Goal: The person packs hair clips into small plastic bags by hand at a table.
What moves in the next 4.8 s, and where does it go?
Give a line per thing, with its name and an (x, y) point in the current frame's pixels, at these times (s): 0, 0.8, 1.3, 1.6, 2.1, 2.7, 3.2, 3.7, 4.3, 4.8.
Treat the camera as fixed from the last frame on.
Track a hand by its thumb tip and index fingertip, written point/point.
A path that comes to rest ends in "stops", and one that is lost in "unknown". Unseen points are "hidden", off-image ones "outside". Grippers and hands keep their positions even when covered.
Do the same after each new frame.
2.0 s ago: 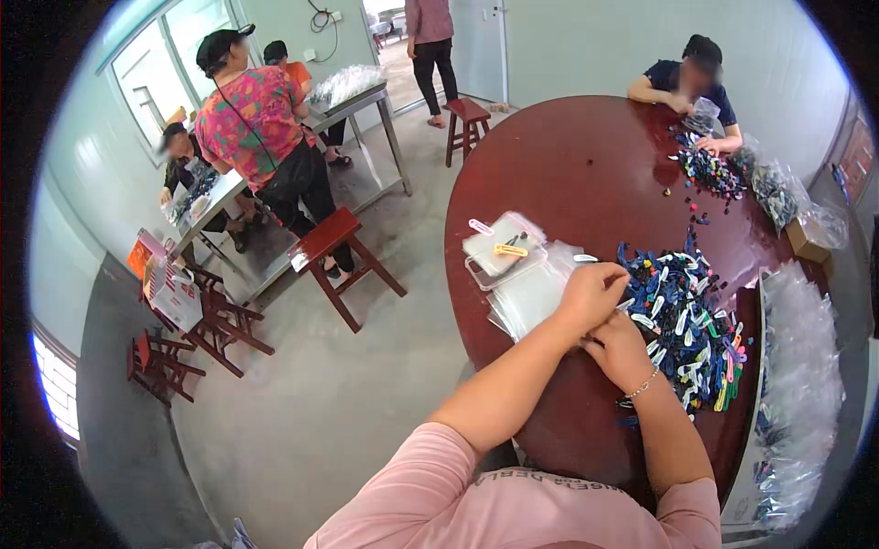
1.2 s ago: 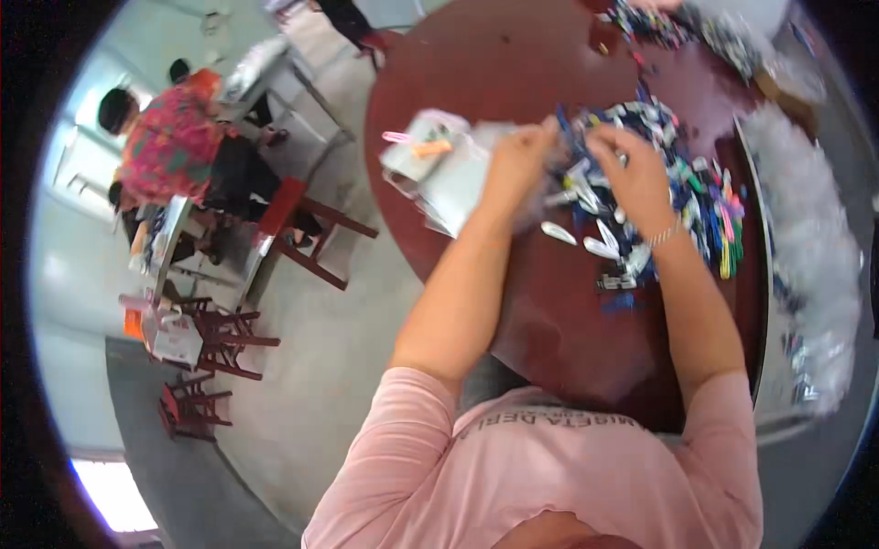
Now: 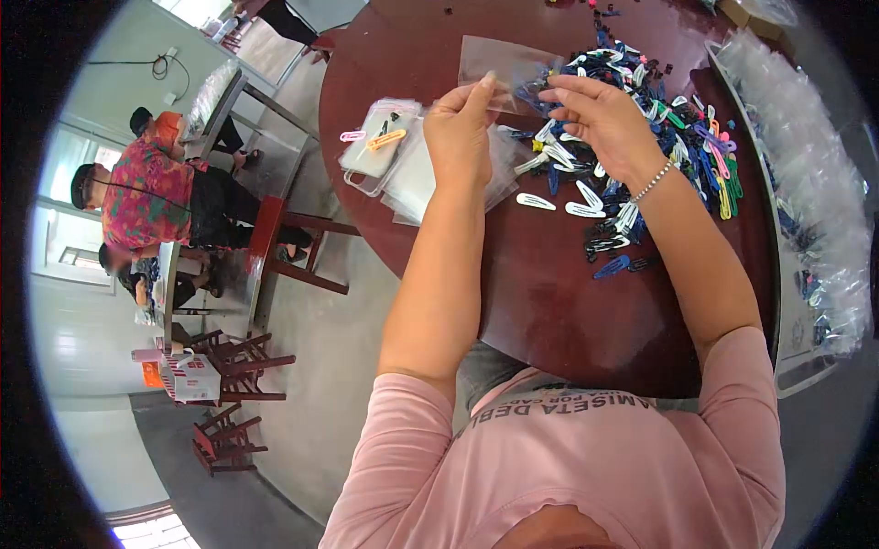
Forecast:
small clear plastic bag: (505, 75) (541, 79) (547, 80) (570, 85) (557, 148) (565, 123) (571, 104) (543, 94) (558, 99) (560, 101)
left hand: (489, 79)/(495, 86) (535, 103)/(543, 103) (553, 111)/(564, 103) (558, 120)/(558, 95) (580, 169)/(590, 120) (585, 188)/(592, 134) (580, 147)/(576, 126) (562, 128)/(552, 112) (577, 134)/(567, 121) (578, 139)/(572, 125)
right hand: (559, 91)/(547, 84) (579, 79)/(575, 76) (582, 79)/(570, 78) (603, 78)/(585, 75) (594, 170)/(588, 170) (581, 177)/(581, 165) (645, 98)/(639, 94) (608, 132)/(596, 108) (626, 103)/(622, 99) (617, 90)/(608, 83)

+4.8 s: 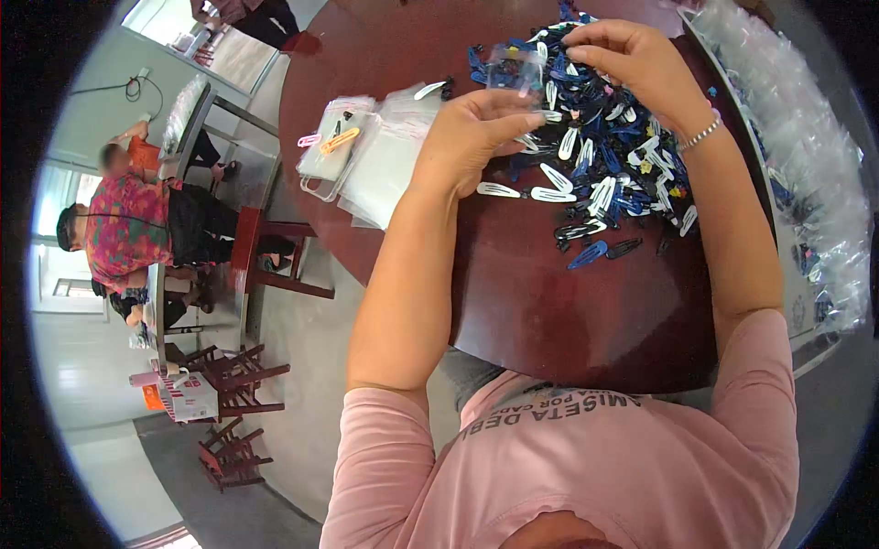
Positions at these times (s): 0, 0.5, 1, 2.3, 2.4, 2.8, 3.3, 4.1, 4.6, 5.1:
small clear plastic bag: (512, 77) (527, 87) (507, 80) (519, 79) (521, 81) (475, 75) (462, 86) (474, 73) stops
left hand: (535, 117)/(529, 102) (550, 132)/(544, 114) (534, 108)/(526, 99) (545, 124)/(537, 106) (546, 124)/(539, 106) (500, 85)/(509, 84) (463, 67)/(498, 73) (488, 74)/(506, 84) stops
right hand: (577, 59)/(567, 52) (578, 94)/(562, 73) (580, 120)/(574, 105) (550, 60)/(545, 26) (539, 78)/(533, 46) (606, 89)/(604, 76) (587, 95)/(587, 83) (609, 65)/(601, 46) (602, 77)/(601, 70) (593, 56)/(594, 49)

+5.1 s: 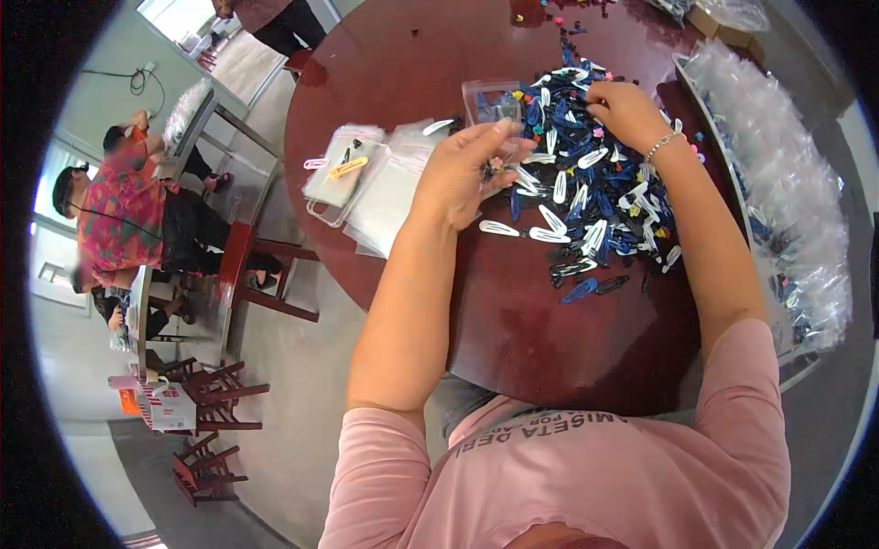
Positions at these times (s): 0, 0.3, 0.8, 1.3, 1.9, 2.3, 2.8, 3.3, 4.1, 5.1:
small clear plastic bag: (493, 119) (498, 117) (518, 118) (507, 119) (670, 119) (813, 272) (814, 303) hidden hidden hidden
small clear plastic bag: hidden hidden hidden hidden hidden hidden hidden hidden (460, 190) (470, 161)
peach flower hair clip: (494, 163) (496, 162) hidden hidden hidden (804, 285) hidden hidden hidden hidden
left hand: (504, 123)/(517, 130) (507, 123)/(517, 130) (540, 155)/(541, 141) (538, 156)/(548, 141) (553, 154)/(558, 153) (562, 164)/(570, 160) (554, 157)/(558, 155) (416, 105)/(423, 105) (453, 125)/(459, 128) (461, 118)/(469, 121)
right hand: (592, 105)/(593, 97) (595, 103)/(595, 92) (549, 118)/(549, 105) (546, 135)/(527, 118) (681, 111)/(669, 105) (838, 279)/(835, 268) (834, 299)/(850, 282) (532, 237)/(514, 208) (526, 125)/(525, 117) (522, 129)/(510, 118)

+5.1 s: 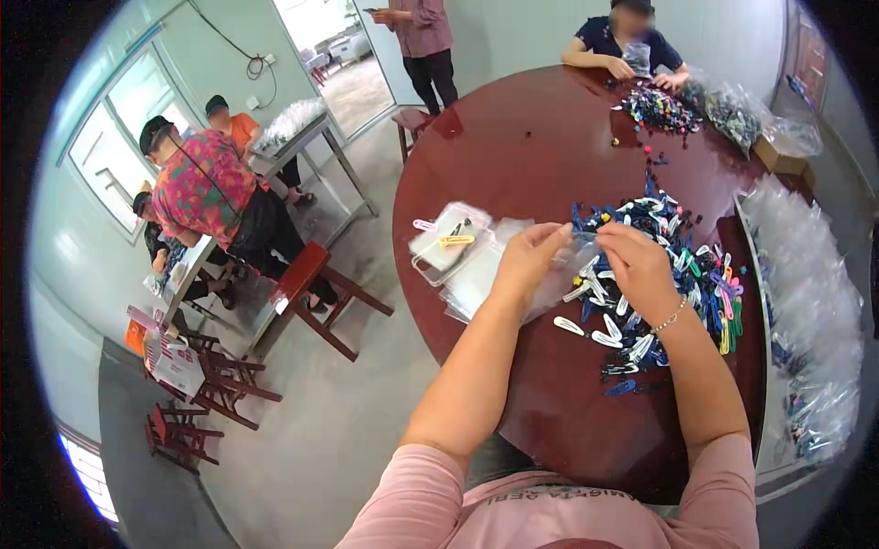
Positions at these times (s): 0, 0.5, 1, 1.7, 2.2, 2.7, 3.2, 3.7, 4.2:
small clear plastic bag: (563, 266) (580, 238) (590, 242) (589, 268) (581, 277) (595, 262) (600, 265) (595, 243) (556, 221)
left hand: (564, 230)/(567, 233) (572, 240)/(572, 239) (584, 250)/(580, 251) (586, 250)/(591, 254) (584, 236)/(597, 258) (596, 281)/(590, 231) (599, 296)/(611, 256) (599, 280)/(602, 259) (574, 242)/(570, 235)
right hand: (608, 251)/(603, 241) (625, 236)/(616, 223) (614, 237)/(614, 214) (625, 249)/(615, 245) (596, 287)/(583, 274) (619, 257)/(615, 251) (595, 288)/(586, 280) (604, 265)/(590, 248) (604, 289)/(589, 271)

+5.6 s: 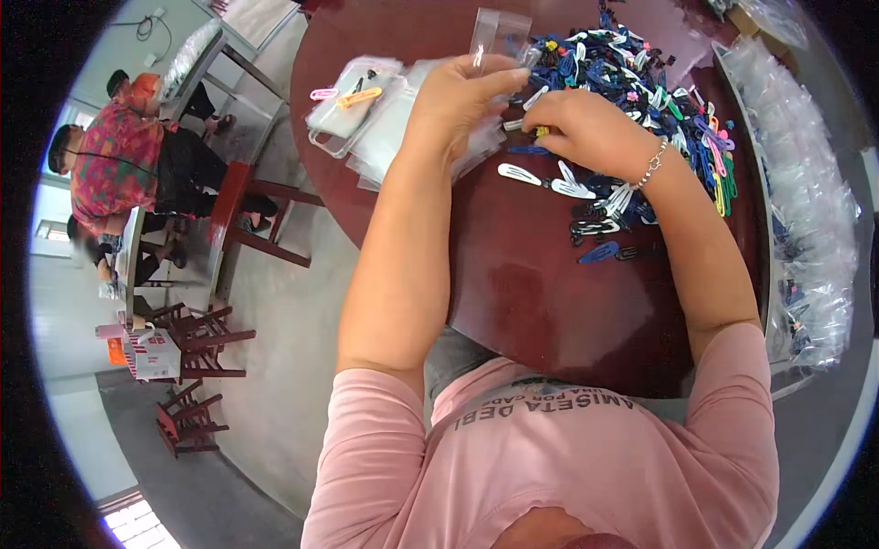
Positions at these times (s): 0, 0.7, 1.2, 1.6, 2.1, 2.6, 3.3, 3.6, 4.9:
small clear plastic bag: (497, 49) (520, 56) (506, 53) (491, 49) (491, 51) (496, 52) (531, 61) (503, 54) (510, 53)
yellow flower hair clip: (541, 132) (521, 114) (505, 101) stops
white snap hair clip: (571, 189) (571, 189) (571, 189) (559, 160) (587, 109) hidden hidden hidden hidden
left hand: (521, 74)/(516, 68) (543, 92)/(532, 76) (529, 79)/(526, 70) (513, 57)/(514, 59) (510, 55)/(513, 61) (512, 58)/(515, 64) (548, 101)/(543, 84) (527, 76)/(524, 71) (532, 78)/(528, 71)
right hand: (543, 138)/(530, 127) (575, 63)/(570, 53) (579, 195)/(585, 159) (577, 166)/(571, 153) (600, 113)/(597, 98) (589, 158)/(583, 149) (571, 48)/(573, 36) (559, 176)/(552, 164) (588, 125)/(594, 110)

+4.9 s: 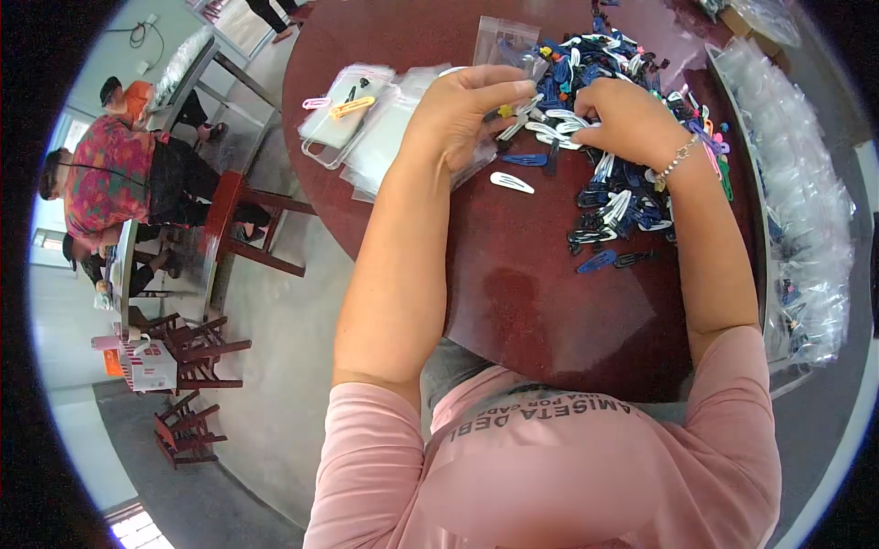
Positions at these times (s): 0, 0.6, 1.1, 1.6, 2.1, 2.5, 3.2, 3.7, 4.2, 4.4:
small clear plastic bag: (505, 60) (523, 66) (537, 65) (556, 30) (818, 195) (801, 269) hidden hidden hidden hidden
small clear plastic bag: hidden hidden hidden hidden hidden hidden (249, 462) (452, 277) (400, 145) (296, 103)
yellow flower hair clip: (505, 110) (507, 115) (533, 99) (562, 82) (808, 204) (786, 278) hidden hidden hidden hidden
left hand: (528, 86)/(524, 79) (533, 94)/(524, 80) (552, 122)/(552, 88) (531, 74)/(548, 68) (623, 113)/(635, 95) (691, 508)/(658, 514) (193, 450)/(207, 458) (251, 368)/(253, 365) (537, 109)/(519, 121) (561, 54)/(565, 97)
right hand: (584, 133)/(590, 117) (588, 57)/(588, 43) (586, 54)/(575, 17) (593, 33)/(583, 41) (839, 199)/(834, 192) (807, 271)/(808, 268) (698, 198)/(724, 145) (562, 223)/(557, 185) (570, 157)/(562, 142) (575, 91)/(561, 69)

